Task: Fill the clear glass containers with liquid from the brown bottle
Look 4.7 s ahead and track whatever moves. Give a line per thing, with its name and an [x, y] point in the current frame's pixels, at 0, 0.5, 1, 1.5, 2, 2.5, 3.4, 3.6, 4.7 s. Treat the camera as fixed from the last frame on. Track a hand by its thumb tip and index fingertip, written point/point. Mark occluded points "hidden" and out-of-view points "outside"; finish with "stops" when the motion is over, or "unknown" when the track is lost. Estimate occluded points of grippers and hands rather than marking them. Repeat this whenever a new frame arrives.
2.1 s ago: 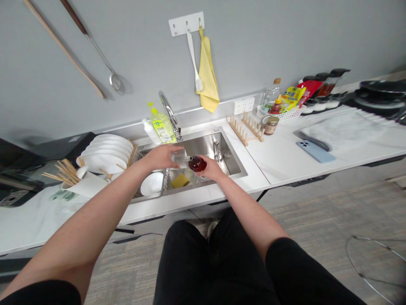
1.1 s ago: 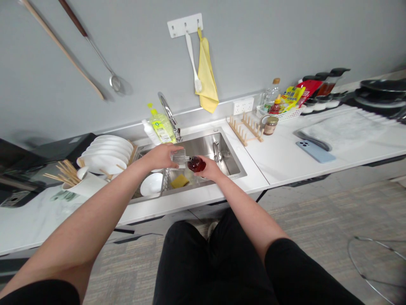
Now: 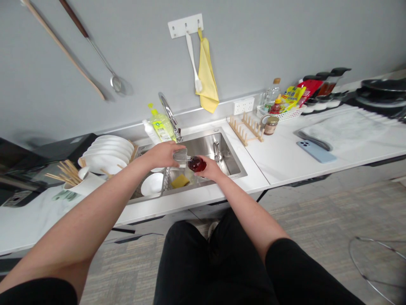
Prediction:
left hand: [178, 165]/[185, 147] [179, 164]/[186, 147] [180, 163]/[188, 146] [181, 163]/[189, 146] [180, 162]/[189, 146] [182, 162]/[191, 145] [182, 160]/[192, 144] [182, 160]/[192, 144] [183, 157]/[195, 143]

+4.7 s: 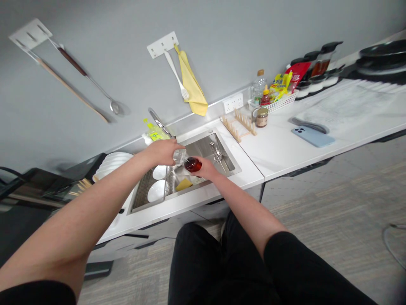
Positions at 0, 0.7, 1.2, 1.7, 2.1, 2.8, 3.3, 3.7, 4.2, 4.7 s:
left hand: [174, 162]/[185, 148] [174, 160]/[187, 148] [174, 160]/[188, 148] [175, 160]/[188, 149] [175, 160]/[188, 149] [176, 171]/[176, 154] [171, 185]/[164, 178] [175, 189]/[166, 182] stops
right hand: [190, 175]/[190, 158] [191, 174]/[190, 157] [190, 175]/[190, 158] [190, 175]/[190, 158] [190, 175]/[190, 158] [189, 177]/[188, 159] [188, 177]/[191, 159] [194, 171]/[200, 154] [234, 160]/[245, 143] [243, 155]/[255, 141]

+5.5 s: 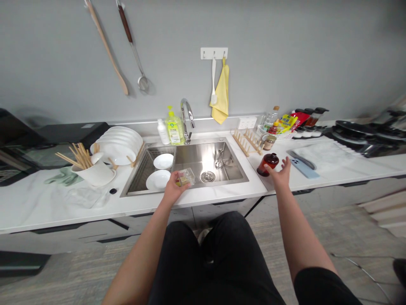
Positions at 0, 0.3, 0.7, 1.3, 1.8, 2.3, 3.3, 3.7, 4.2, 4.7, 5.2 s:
white pump cap: [101, 199] [101, 199] [101, 199] [101, 199] [101, 199] [89, 202] [191, 196] [195, 201] [192, 200] stops
left hand: [190, 184]/[181, 174] [192, 185]/[184, 175] [197, 191]/[192, 177] [170, 187]/[168, 182] [108, 201]/[94, 201] [101, 196]/[93, 196] [193, 198]/[188, 199] [191, 205]/[202, 201] [192, 206]/[194, 187] [193, 205]/[185, 188] [192, 207]/[185, 184]
right hand: [266, 165]/[284, 157] [236, 176]/[237, 171] [194, 192]/[196, 173] [197, 194]/[198, 180] [197, 194]/[198, 180] [196, 194]/[197, 180] [195, 211]/[198, 190] [194, 214]/[197, 194] [191, 214]/[195, 192] [189, 218]/[194, 194] [191, 221]/[194, 194]

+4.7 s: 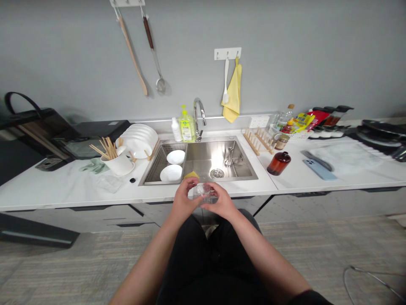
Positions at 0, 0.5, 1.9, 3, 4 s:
left hand: [203, 194]/[196, 179] [202, 195]/[196, 175] [198, 205]/[195, 188] unknown
right hand: [199, 206]/[203, 185] [200, 208]/[204, 186] [195, 208]/[198, 186] [216, 185]/[216, 182] [217, 186]/[217, 183]

